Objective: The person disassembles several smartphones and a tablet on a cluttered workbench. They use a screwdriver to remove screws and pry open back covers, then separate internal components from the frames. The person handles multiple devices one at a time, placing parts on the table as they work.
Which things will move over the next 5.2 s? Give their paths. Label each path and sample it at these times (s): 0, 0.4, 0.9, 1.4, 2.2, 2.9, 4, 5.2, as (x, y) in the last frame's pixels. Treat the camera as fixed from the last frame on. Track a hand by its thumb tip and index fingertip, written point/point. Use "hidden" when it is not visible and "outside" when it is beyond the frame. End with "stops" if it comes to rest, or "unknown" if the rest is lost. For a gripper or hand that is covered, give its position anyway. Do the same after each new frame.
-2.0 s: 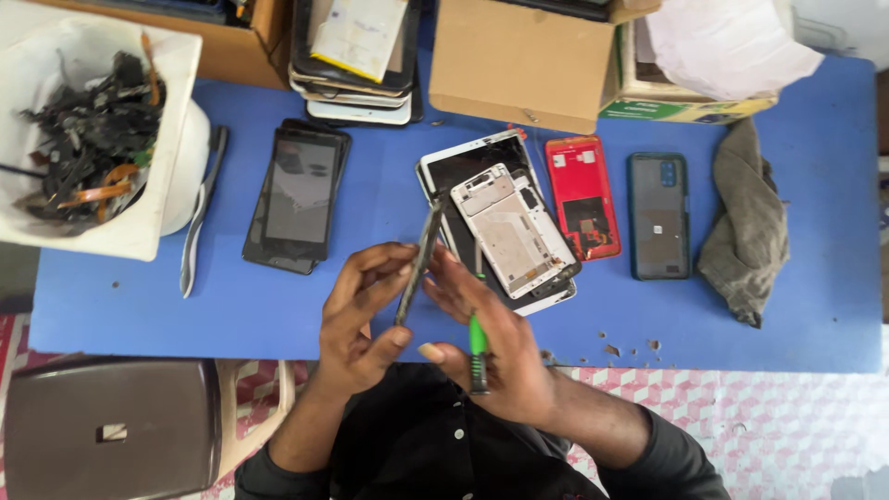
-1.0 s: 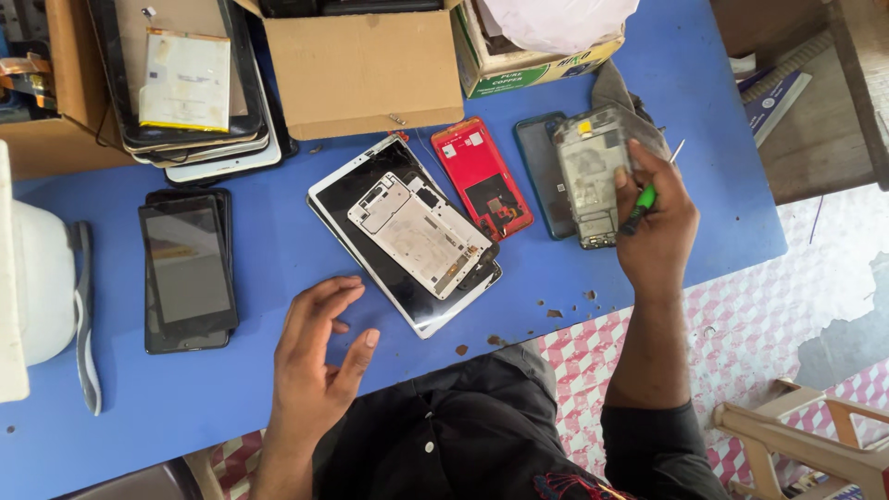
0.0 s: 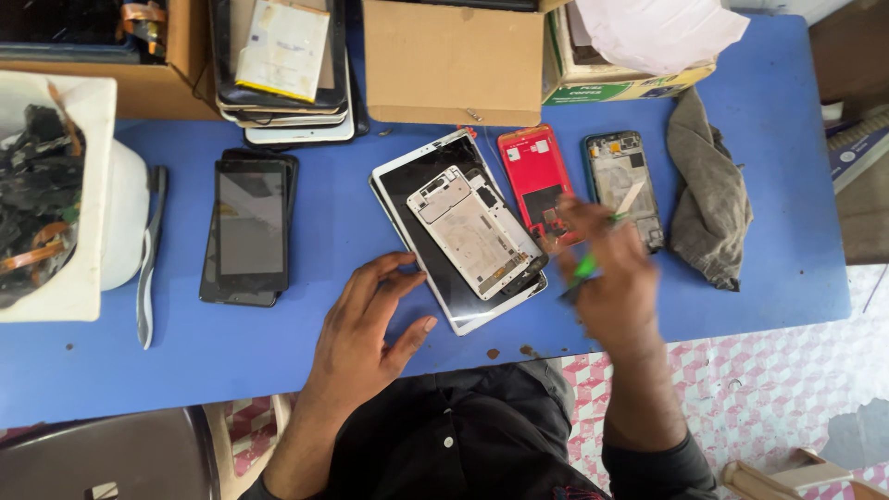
green and black screwdriver: (593, 256) (501, 266) (485, 285) (432, 321) (542, 261) (586, 231) (606, 212) (540, 279)
white phone frame: (472, 232) (459, 224) (425, 242) (361, 272) (352, 276) (343, 263) (562, 180) (538, 189)
black-edged silver phone plate: hidden hidden (444, 236) (444, 236) (487, 226) (537, 188) (532, 186) hidden
black Mi smartphone: (251, 225) (251, 225) (251, 225) (251, 225) (251, 225) (251, 225) (251, 225) (392, 229)
left hand: (433, 320)/(419, 274) (427, 321)/(415, 277) (417, 318)/(386, 249) (355, 286)/(358, 257) (344, 286)/(335, 260) (348, 288)/(328, 254) (291, 265)/(221, 233) (348, 282)/(366, 258)
right hand: (561, 249)/(565, 205) (451, 285)/(472, 219) (434, 293)/(441, 253) (378, 327)/(384, 305) (493, 261)/(522, 214) (535, 229)/(569, 192) (555, 214)/(580, 194) (557, 289)/(519, 252)

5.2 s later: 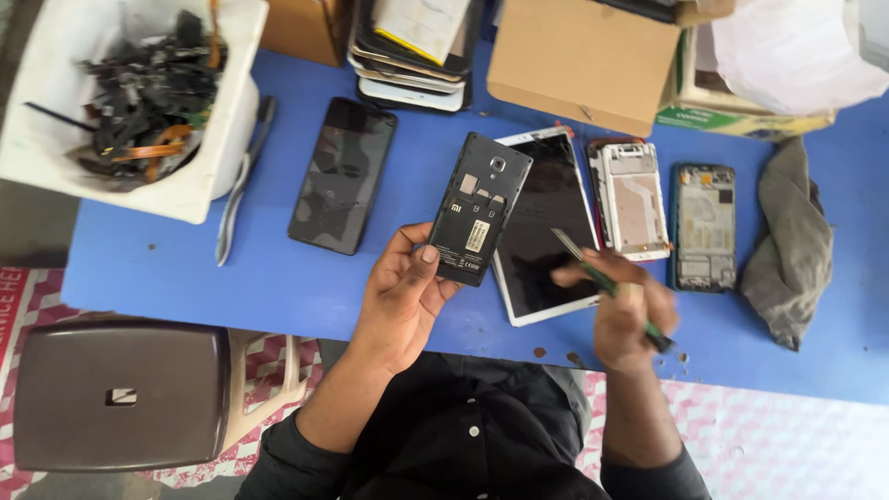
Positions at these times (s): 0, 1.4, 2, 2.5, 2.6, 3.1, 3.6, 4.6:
green and black screwdriver: (614, 290) (539, 318) (534, 309) (529, 315) (527, 317) (527, 321) (525, 307) (522, 330)
black Mi smartphone: (479, 208) (472, 206) (499, 226) (487, 246) (482, 249) (466, 257) (425, 254) (428, 244)
left hand: (427, 249)/(444, 231) (461, 279)/(448, 205) (474, 287)/(476, 225) (479, 320)/(478, 243) (454, 312)/(471, 248) (468, 299)/(460, 223) (440, 296)/(404, 204) (446, 275)/(402, 213)
right hand: (634, 304)/(595, 260) (520, 310)/(518, 287) (511, 301)/(514, 280) (503, 299)/(501, 294) (501, 308)/(496, 301) (493, 311)/(494, 301) (474, 306)/(490, 291) (504, 323)/(487, 297)

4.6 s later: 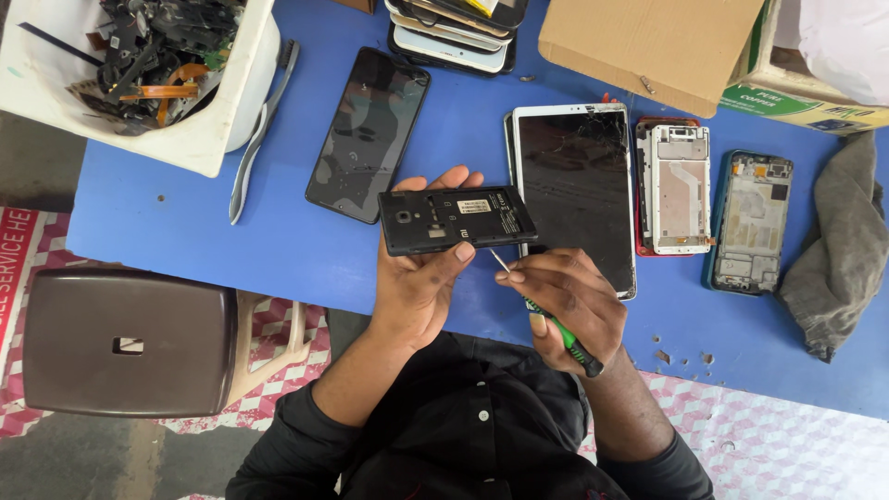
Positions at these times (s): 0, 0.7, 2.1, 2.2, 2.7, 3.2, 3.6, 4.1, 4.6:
green and black screwdriver: (550, 318) (573, 314) (572, 324) (574, 324) (590, 305) (556, 335) (546, 335) (534, 348) (513, 307)
black Mi smartphone: (457, 218) (459, 222) (467, 227) (466, 227) (464, 230) (461, 225) (465, 231) (475, 237) (484, 235)
left hand: (473, 253)/(431, 181) (489, 259)/(439, 189) (437, 250)/(441, 183) (440, 252)/(441, 185) (460, 256)/(451, 185) (441, 259)/(423, 175) (445, 272)/(422, 177) (451, 271)/(441, 190) (475, 258)/(449, 194)
right hand: (531, 309)/(515, 280) (549, 280)/(524, 276) (533, 305)/(540, 293) (533, 302)/(540, 293) (541, 302)/(532, 280) (520, 312)/(519, 294) (507, 313)/(514, 298) (493, 308)/(500, 304) (489, 300)/(492, 299)

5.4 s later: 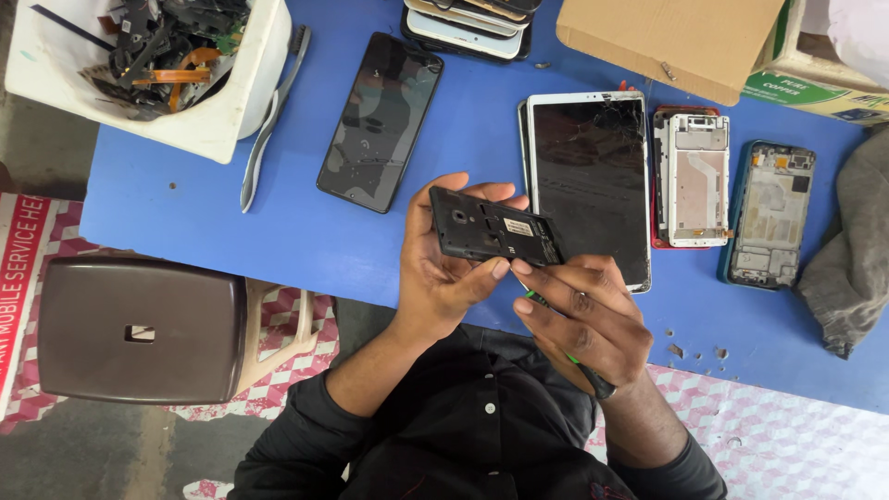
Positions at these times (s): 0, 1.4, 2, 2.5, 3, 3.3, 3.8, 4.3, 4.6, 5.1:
green and black screwdriver: (560, 340) (574, 348) (532, 332) (505, 297) (509, 302) (557, 342) (575, 342) (568, 349) (565, 334) (598, 346)
black Mi smartphone: (495, 229) (501, 233) (497, 233) (498, 233) (507, 240) (509, 242) (508, 244) (505, 239) (498, 232) (480, 222)
left hand: (505, 260)/(467, 179) (513, 268)/(473, 183) (513, 275)/(476, 189) (512, 274)/(480, 189) (520, 284)/(491, 192) (525, 295)/(490, 191) (525, 298)/(491, 194) (525, 285)/(477, 182) (511, 273)/(468, 173) (475, 245)/(439, 166)
right hand: (512, 304)/(522, 299) (526, 331)/(548, 305) (485, 311)/(499, 304) (486, 306)/(487, 300) (491, 313)/(496, 307) (506, 320)/(518, 319) (525, 323)/(529, 309) (517, 315)/(529, 307) (520, 301)/(535, 293) (584, 379)/(566, 301)

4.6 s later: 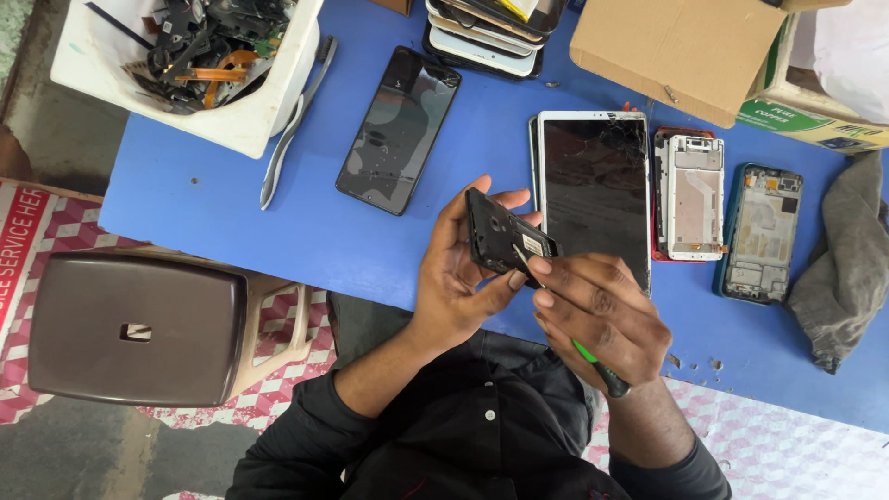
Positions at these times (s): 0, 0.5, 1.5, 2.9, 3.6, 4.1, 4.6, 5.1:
green and black screwdriver: (574, 335) (606, 345) (580, 353) (564, 361) (642, 266) (648, 262) (633, 293) (621, 273)
black Mi smartphone: (510, 237) (493, 227) (503, 238) (502, 231) (530, 262) (549, 253) (542, 238) (562, 240)
left hand: (521, 277)/(483, 181) (489, 248)/(455, 174) (509, 286)/(462, 186) (489, 267)/(460, 196) (516, 294)/(500, 224) (528, 266)/(540, 235) (537, 260)/(499, 172) (559, 280)/(542, 167)
right hand: (530, 303)/(546, 294) (594, 375)/(575, 303) (553, 326)/(558, 306) (535, 330)/(554, 318) (566, 264)/(600, 238) (581, 258)/(603, 246) (561, 271)/(589, 265) (574, 286)/(579, 242)

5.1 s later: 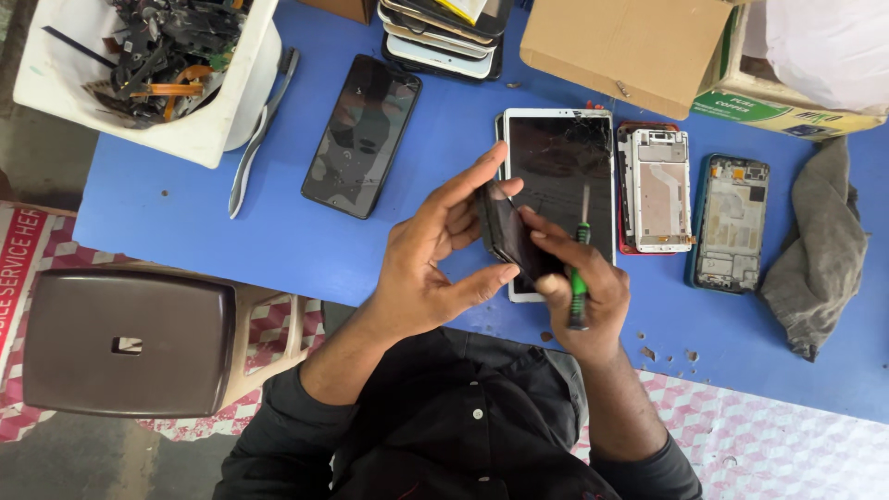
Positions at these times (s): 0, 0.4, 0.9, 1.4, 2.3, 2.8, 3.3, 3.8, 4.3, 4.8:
green and black screwdriver: (579, 267) (575, 268) (562, 277) (541, 278) (548, 272) (557, 256) (598, 300) (558, 352) (548, 349) (549, 355)
black Mi smartphone: (517, 236) (515, 232) (499, 236) (457, 227) (482, 248) (505, 225) (493, 216) (485, 219) (484, 219) (478, 228)
left hand: (512, 275)/(489, 165) (515, 260)/(489, 163) (488, 257)/(463, 170) (442, 218)/(411, 149) (468, 284)/(433, 194) (499, 267)/(482, 172) (493, 251)/(462, 162) (486, 249)/(445, 168) (488, 258)/(445, 174) (500, 269)/(461, 193)
right hand: (533, 281)/(539, 237) (526, 278)/(535, 235) (505, 289)/(520, 245) (497, 292)/(514, 253) (486, 304)/(512, 248) (493, 274)/(514, 222) (594, 325)/(583, 236) (540, 325)/(528, 300) (532, 317)/(523, 296) (535, 303)/(527, 290)

